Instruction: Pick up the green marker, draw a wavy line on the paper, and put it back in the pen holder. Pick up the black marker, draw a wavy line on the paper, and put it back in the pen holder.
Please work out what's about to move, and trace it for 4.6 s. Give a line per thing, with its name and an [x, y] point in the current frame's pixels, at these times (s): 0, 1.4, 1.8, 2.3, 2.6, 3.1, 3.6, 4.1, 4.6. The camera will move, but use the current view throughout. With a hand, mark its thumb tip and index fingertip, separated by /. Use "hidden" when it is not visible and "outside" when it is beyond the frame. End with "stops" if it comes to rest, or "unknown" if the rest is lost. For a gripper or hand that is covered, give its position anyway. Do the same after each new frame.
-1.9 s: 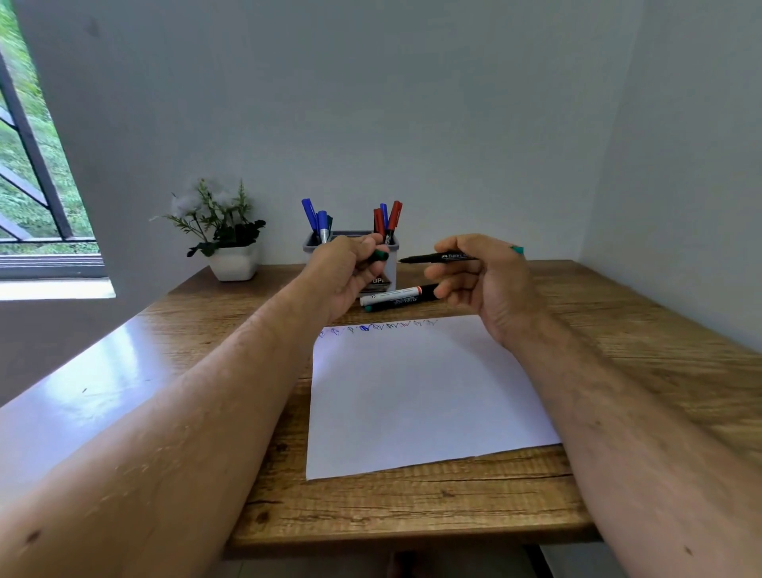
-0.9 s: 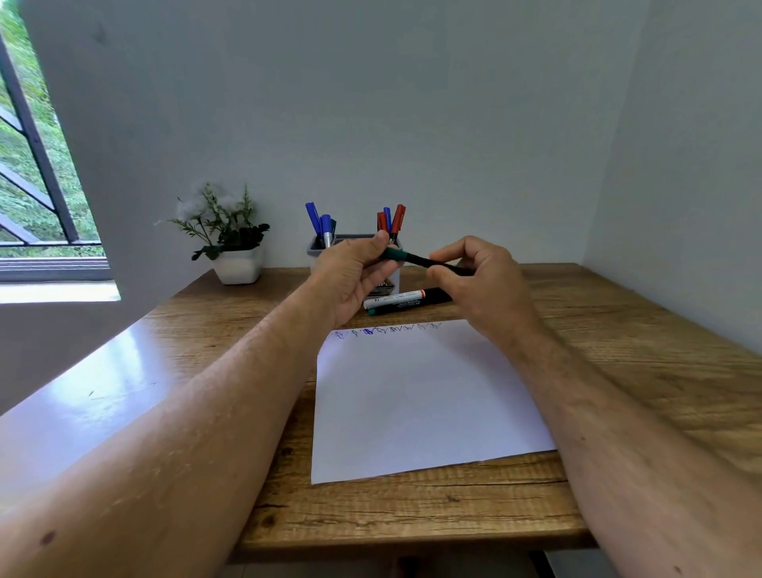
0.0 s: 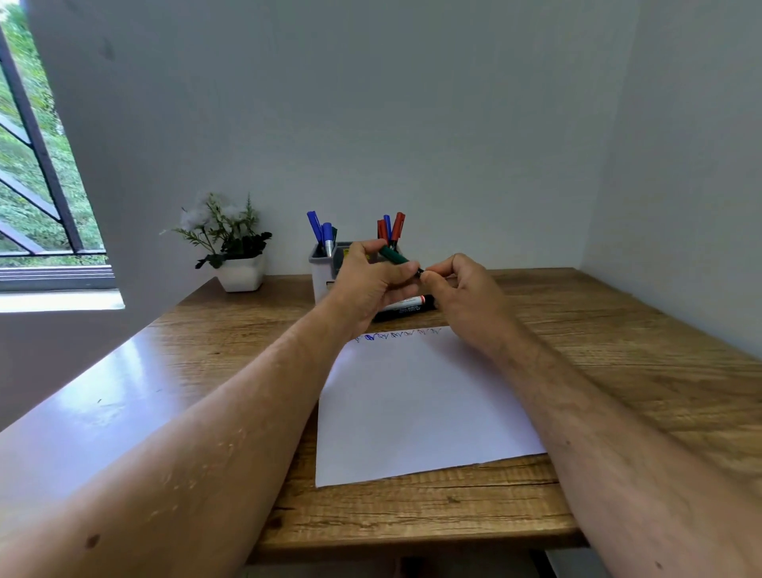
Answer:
black-barrelled marker with green cap: [414, 269] [332, 229] [327, 233] [321, 239] stops
slim black marker with teal end: [402, 312] [402, 312] [402, 312] [401, 311] [402, 312] [400, 295] [445, 280] [430, 282] [432, 276]
left hand: [413, 267]/[389, 245] [335, 234]/[316, 202] [349, 224]/[351, 214] [384, 302]/[380, 298] [393, 308]/[383, 300] [402, 297]/[377, 298] [441, 298]/[432, 306] [404, 238]/[415, 236] [403, 236]/[415, 234]
right hand: [426, 267]/[427, 276] [404, 279]/[411, 319] [413, 285]/[415, 317] [423, 286]/[425, 316] [422, 285]/[423, 316] [438, 279]/[436, 299] [443, 255]/[437, 278] [430, 272]/[418, 291] [428, 257]/[426, 298]

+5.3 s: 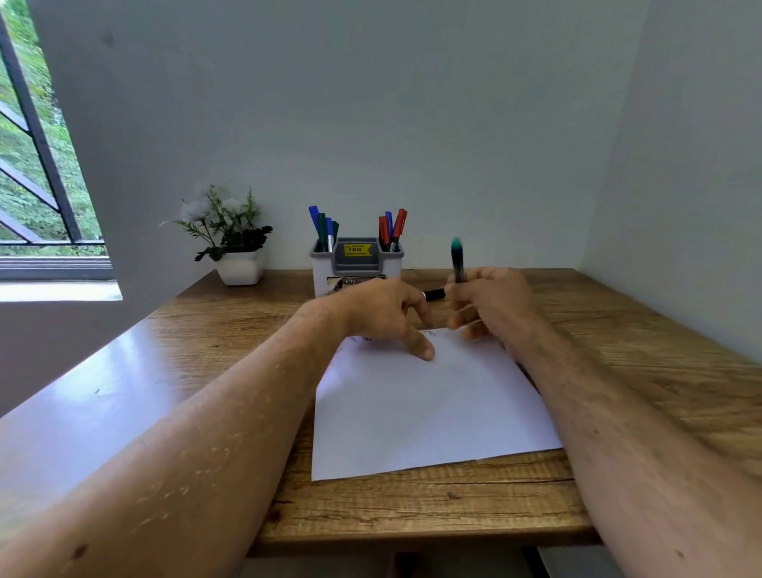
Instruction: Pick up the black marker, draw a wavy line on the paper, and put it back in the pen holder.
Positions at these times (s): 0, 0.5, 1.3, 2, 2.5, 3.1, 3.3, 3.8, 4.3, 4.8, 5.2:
slim black marker with teal end: [460, 278] [478, 290] [475, 291] [483, 275] [453, 269] [446, 268] [439, 266] [433, 264] [434, 266] [421, 265] [370, 202]
left hand: [434, 351]/[433, 323] [434, 350]/[435, 330] [434, 352]/[434, 333] [402, 293]/[431, 289] [369, 239]/[382, 232] [372, 243]/[388, 240] [385, 246]/[405, 245] [384, 245]/[387, 240] [385, 240]/[387, 227] [406, 245]/[406, 234] [364, 188]/[350, 169]
right hand: [451, 289]/[448, 287] [447, 306]/[451, 320] [446, 306]/[450, 322] [449, 288]/[454, 287] [456, 260]/[448, 265] [449, 259]/[441, 266] [442, 261]/[439, 262] [444, 260]/[440, 265] [443, 261]/[441, 277] [443, 257]/[439, 285] [452, 257]/[431, 280]

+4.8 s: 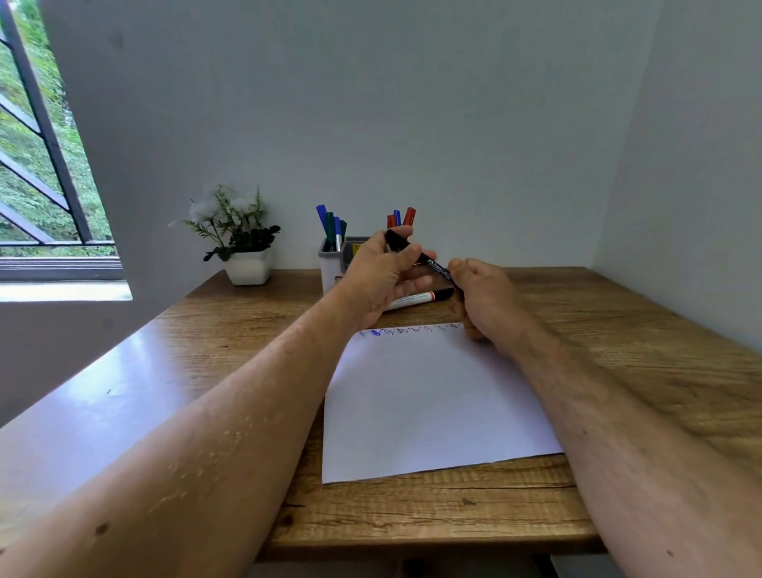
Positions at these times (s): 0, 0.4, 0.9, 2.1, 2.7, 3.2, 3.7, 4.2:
slim black marker with teal end: [433, 266] [382, 201] [395, 217] [403, 225] stops
white-barrelled marker with black cap: [416, 299] [416, 299] [416, 299] [417, 300] [416, 292] [455, 280] [438, 263] [449, 278]
left hand: [416, 245]/[415, 234] [373, 187]/[359, 168] [401, 211]/[390, 205] [399, 305]/[382, 297] [404, 299]/[386, 297] [457, 308]/[454, 312] [419, 232]/[430, 232] [426, 230]/[441, 235]
right hand: [453, 257]/[450, 285] [462, 257]/[441, 280] [436, 262]/[428, 295] [458, 258]/[450, 297] [456, 275]/[450, 294] [455, 259]/[462, 257] [439, 264]/[423, 284] [448, 254]/[440, 297]

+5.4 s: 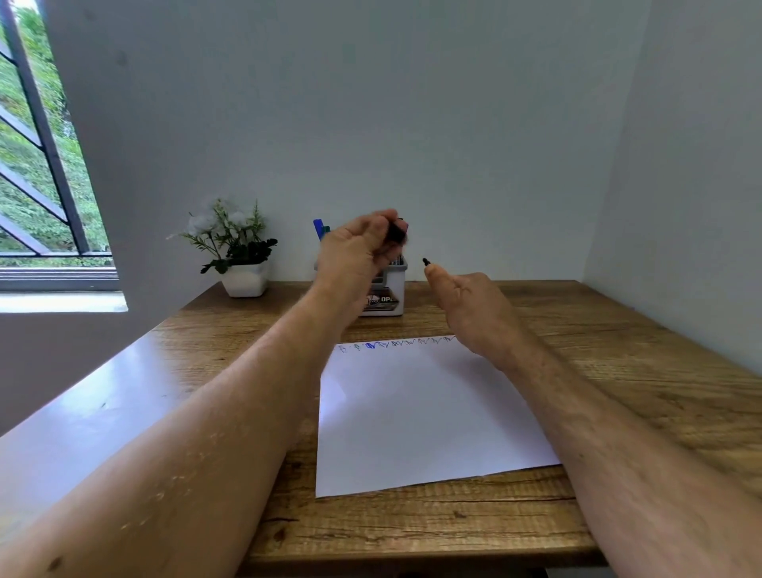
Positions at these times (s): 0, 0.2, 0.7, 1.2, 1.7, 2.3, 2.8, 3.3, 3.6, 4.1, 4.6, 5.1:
white-barrelled marker with black cap: [429, 265] [436, 258] [464, 289] [489, 258] [497, 291] [490, 301] [491, 299] [496, 279] [465, 277] [452, 271] [430, 280] [416, 277]
left hand: [385, 227]/[399, 222] [368, 228]/[382, 223] [397, 264]/[425, 266] [442, 331]/[427, 326] [444, 356]/[438, 335] [444, 358]/[444, 340] [444, 358]/[445, 341] [400, 274]/[423, 261] [380, 253]/[391, 242] [383, 259]/[396, 249] [388, 257]/[394, 256] [389, 252]/[391, 247]
right hand: [429, 263]/[457, 305] [436, 258]/[455, 303] [465, 278]/[455, 259] [469, 262]/[468, 273] [471, 297]/[471, 315] [464, 309]/[470, 323] [467, 307]/[475, 318] [463, 279]/[472, 288] [475, 264]/[450, 267] [465, 263]/[453, 268] [437, 283]/[442, 283] [420, 273]/[432, 286]

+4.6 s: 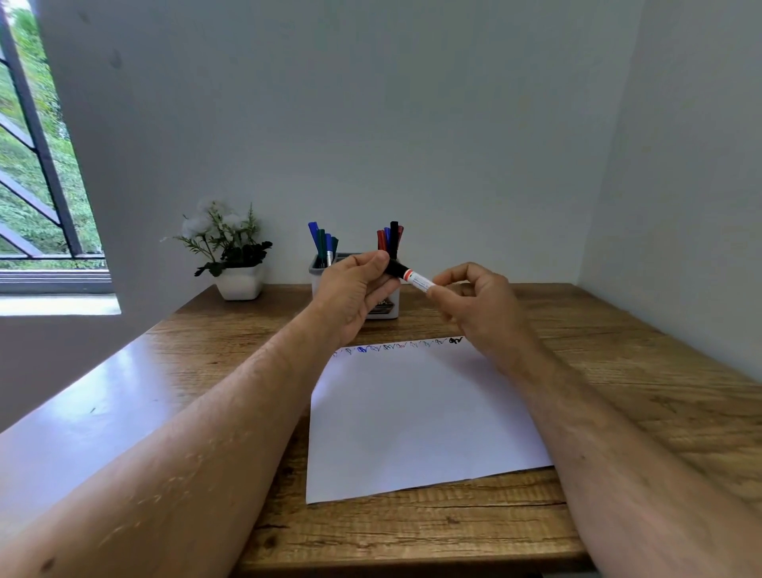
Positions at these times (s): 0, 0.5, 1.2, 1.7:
white-barrelled marker with black cap: [425, 284] [410, 280] [353, 192] [360, 216]
left hand: [383, 260]/[389, 259] [383, 255]/[386, 250] [354, 192]/[349, 155] [353, 216]/[358, 197]
right hand: [431, 286]/[436, 286] [415, 276]/[427, 289] [376, 275]/[387, 310] [369, 276]/[388, 317]

